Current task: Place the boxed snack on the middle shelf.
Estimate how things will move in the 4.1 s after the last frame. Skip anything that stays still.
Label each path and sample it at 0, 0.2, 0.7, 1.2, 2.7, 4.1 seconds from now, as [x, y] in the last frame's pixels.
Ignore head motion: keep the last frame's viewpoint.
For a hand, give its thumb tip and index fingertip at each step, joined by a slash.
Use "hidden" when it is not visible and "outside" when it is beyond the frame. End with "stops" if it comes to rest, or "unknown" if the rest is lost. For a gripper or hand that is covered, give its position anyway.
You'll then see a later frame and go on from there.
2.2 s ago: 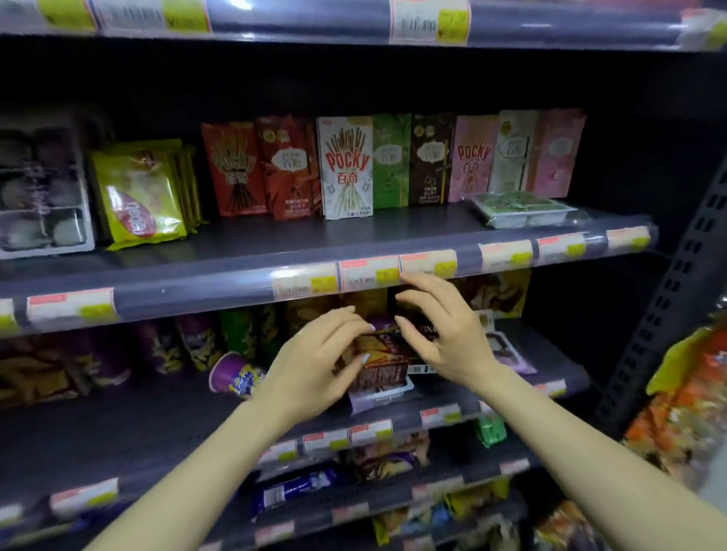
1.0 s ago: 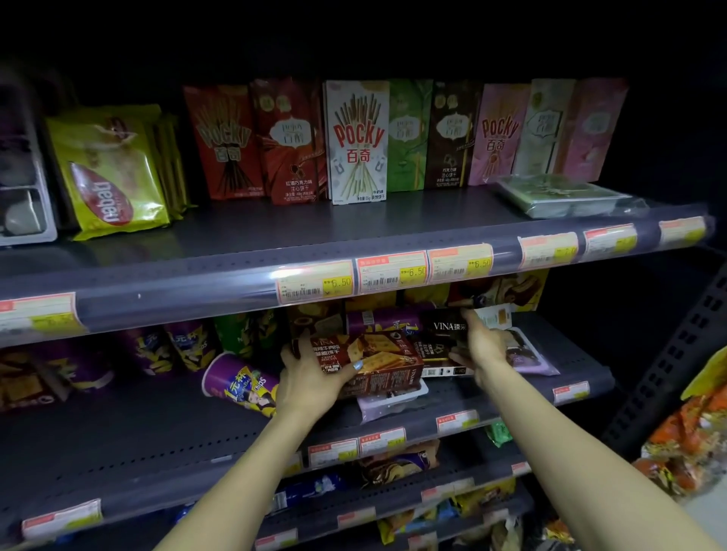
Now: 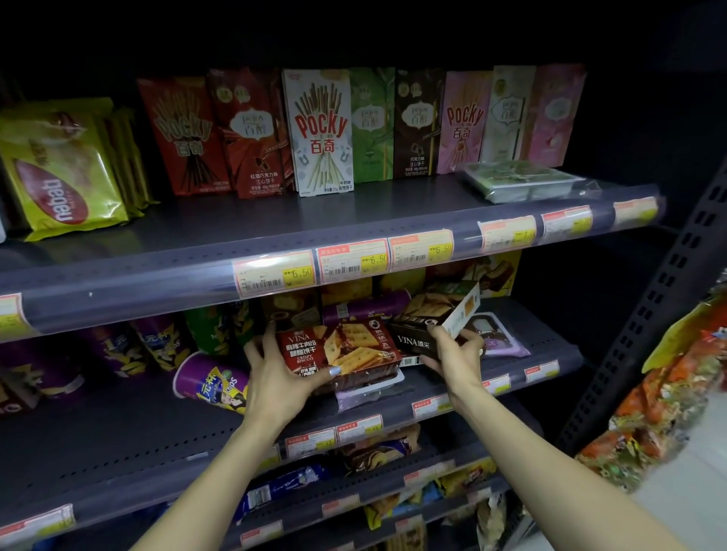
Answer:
red VINA biscuit box: [340, 353] [339, 354] [335, 357] [321, 363] outside outside
green and black VINA biscuit box: [434, 322] [437, 320] [440, 324] [413, 336] outside outside
left hand: [337, 371]/[276, 321] [339, 376]/[272, 322] [330, 398]/[272, 322] [305, 403]/[253, 329] outside outside
right hand: [431, 325]/[454, 326] [432, 333]/[457, 329] [441, 348]/[456, 338] [441, 369]/[446, 365] [55, 448]/[56, 462] outside

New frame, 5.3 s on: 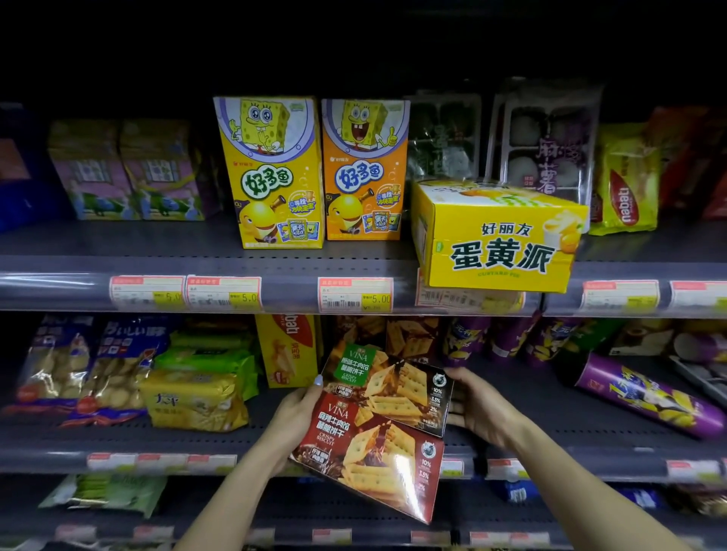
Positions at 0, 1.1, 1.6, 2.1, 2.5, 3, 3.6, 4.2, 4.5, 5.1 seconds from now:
red VINA biscuit box: [369, 454] [398, 409] [431, 404] [446, 415] [437, 402] [422, 378] [417, 362] [418, 354] [417, 350] [413, 346]
green and black VINA biscuit box: [389, 381] [381, 346] [387, 351] [393, 380] [371, 379] [358, 376] [356, 363] [361, 353] [360, 349] [358, 343]
left hand: [324, 378]/[332, 397] [333, 376]/[338, 384] [367, 397]/[347, 377] [383, 427]/[353, 386] [363, 410]/[341, 347] [356, 410]/[328, 351] [355, 388]/[330, 338] [372, 370]/[343, 331] [375, 360]/[340, 326] [370, 354]/[331, 322]
right hand: [440, 373]/[427, 382] [448, 393]/[444, 386] [466, 391]/[462, 387] [468, 378]/[469, 371] [450, 356]/[452, 344] [429, 348]/[443, 316] [411, 360]/[439, 324] [409, 362]/[442, 322] [408, 358]/[440, 321] [406, 354]/[436, 319]

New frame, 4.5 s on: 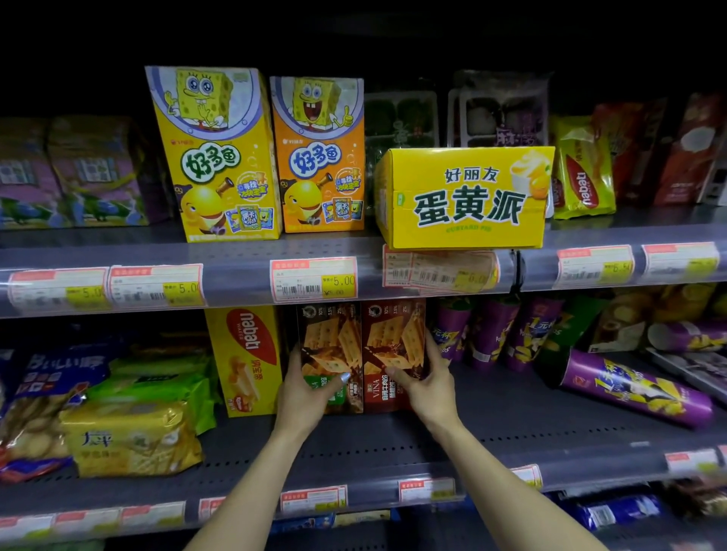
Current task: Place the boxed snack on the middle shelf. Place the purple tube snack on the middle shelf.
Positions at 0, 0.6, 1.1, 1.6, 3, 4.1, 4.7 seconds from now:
red VINA biscuit box: [393, 354] [389, 353] [389, 354] [389, 359] [373, 363] stops
purple snack tube: [637, 389] [637, 389] [637, 389] [637, 389] [634, 380] [682, 354] [662, 364]
purple snack tube: [688, 336] [688, 336] [688, 336] [688, 336] [688, 336] [707, 334] [682, 355]
left hand: [349, 374]/[309, 340] [343, 368]/[299, 337] [345, 367]/[299, 341] [357, 392]/[319, 367] [683, 358]/[615, 359] [719, 388]/[699, 341] [695, 396]/[675, 353]
right hand: [385, 368]/[415, 325] [382, 363]/[411, 323] [384, 368]/[413, 333] [417, 388]/[429, 367] [724, 359]/[723, 332] [685, 335]/[684, 314] [704, 388]/[669, 346]

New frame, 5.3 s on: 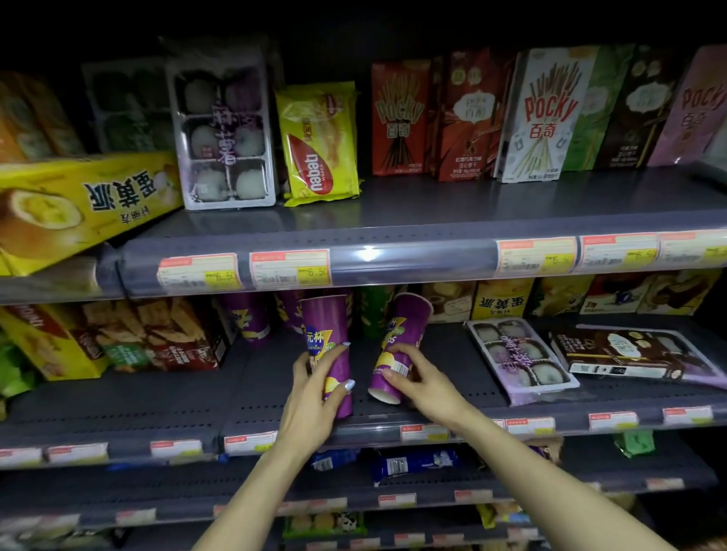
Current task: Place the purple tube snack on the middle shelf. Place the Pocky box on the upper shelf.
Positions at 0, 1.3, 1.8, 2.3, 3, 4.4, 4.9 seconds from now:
purple snack tube: [329, 352] [243, 344] [241, 343] [240, 340] [235, 344] stops
purple snack tube: [400, 347] [301, 341] [290, 337] stops
brown Pejoy chocolate stick box: [616, 353] [616, 353] [616, 353] [616, 353] [616, 353] [597, 350] [571, 338]
left hand: [352, 376]/[349, 342] [262, 371]/[231, 327] [260, 375]/[232, 336] [258, 373]/[230, 335] [241, 382]/[211, 357] [548, 388]/[510, 354] [472, 396]/[436, 364]
right hand: [382, 372]/[385, 352] [288, 384]/[314, 336] [279, 380]/[307, 337] [282, 382]/[308, 340] [317, 382]/[338, 341] [605, 351]/[672, 346] [608, 334]/[629, 321]

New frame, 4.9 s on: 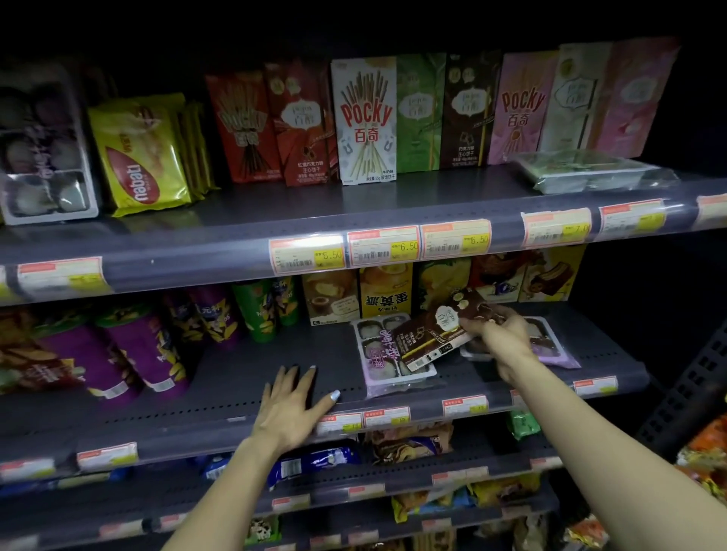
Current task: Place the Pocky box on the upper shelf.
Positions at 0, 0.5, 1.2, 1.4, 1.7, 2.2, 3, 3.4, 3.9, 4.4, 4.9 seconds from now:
brown Pejoy chocolate stick box: [441, 329] [374, 357] [350, 357] [364, 314] [368, 268] [442, 125] [484, 113] [475, 114] stops
left hand: [334, 392]/[312, 363] [318, 397]/[302, 372] [308, 342]/[300, 325] [284, 297]/[272, 271] [297, 246]/[281, 221] [335, 205]/[322, 207] [335, 208]/[327, 213] [339, 205]/[335, 212] stops
right hand: [458, 323]/[484, 310] [393, 330]/[394, 306] [365, 306]/[348, 271] [386, 260]/[368, 225] [395, 216]/[382, 186] [465, 67]/[458, 63] [509, 65]/[508, 54] [496, 66]/[492, 63] [464, 78]/[488, 36] [449, 94]/[488, 37] [448, 95]/[482, 40]

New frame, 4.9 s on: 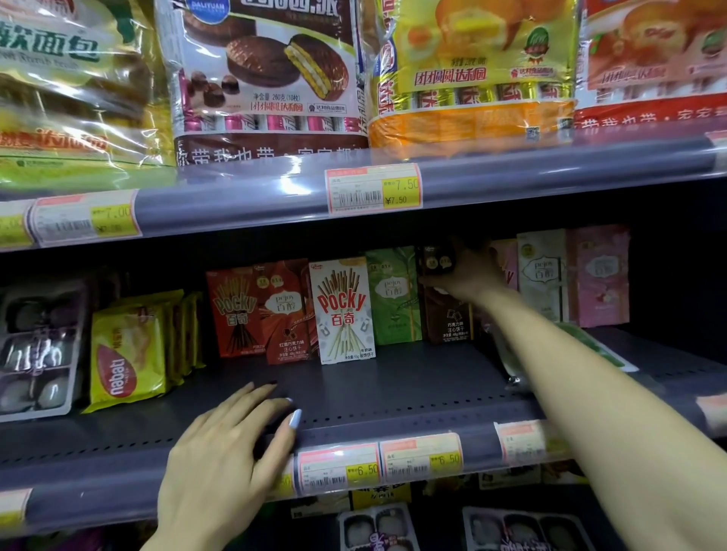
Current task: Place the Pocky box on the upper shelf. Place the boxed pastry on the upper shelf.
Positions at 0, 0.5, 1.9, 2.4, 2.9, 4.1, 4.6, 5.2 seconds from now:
green mochi tray: [568, 353] [568, 353] hidden [532, 368] [510, 362] [510, 359] [505, 377] [476, 473]
purple mochi tray: [378, 532] [378, 532] [378, 532] outside outside outside outside outside
left hand: [292, 418]/[293, 419] [293, 416]/[285, 403] outside outside outside outside outside outside
right hand: [419, 278]/[445, 232] [468, 302]/[508, 297] unknown

